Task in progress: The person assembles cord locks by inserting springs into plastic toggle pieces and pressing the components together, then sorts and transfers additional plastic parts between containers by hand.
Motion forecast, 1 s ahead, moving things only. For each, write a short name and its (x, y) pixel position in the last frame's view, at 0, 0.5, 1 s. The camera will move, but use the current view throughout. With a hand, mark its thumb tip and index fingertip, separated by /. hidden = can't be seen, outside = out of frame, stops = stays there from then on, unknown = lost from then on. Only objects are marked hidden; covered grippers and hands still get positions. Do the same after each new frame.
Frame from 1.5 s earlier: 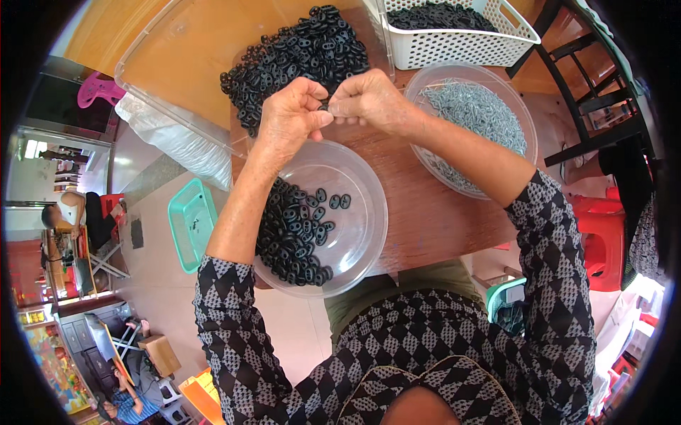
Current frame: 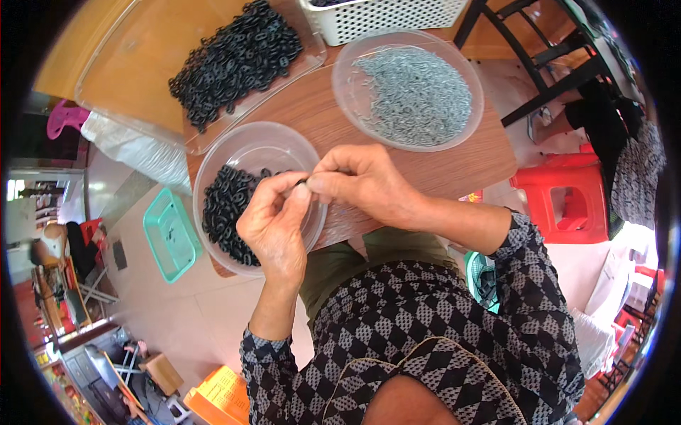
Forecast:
black plastic toggle piece: (302, 182) (326, 211) (315, 209)
left hand: (304, 186)/(300, 175) (321, 212)/(324, 207) (308, 209)/(312, 205)
right hand: (318, 185)/(318, 188) (368, 104)/(371, 101) (360, 105)/(366, 103)

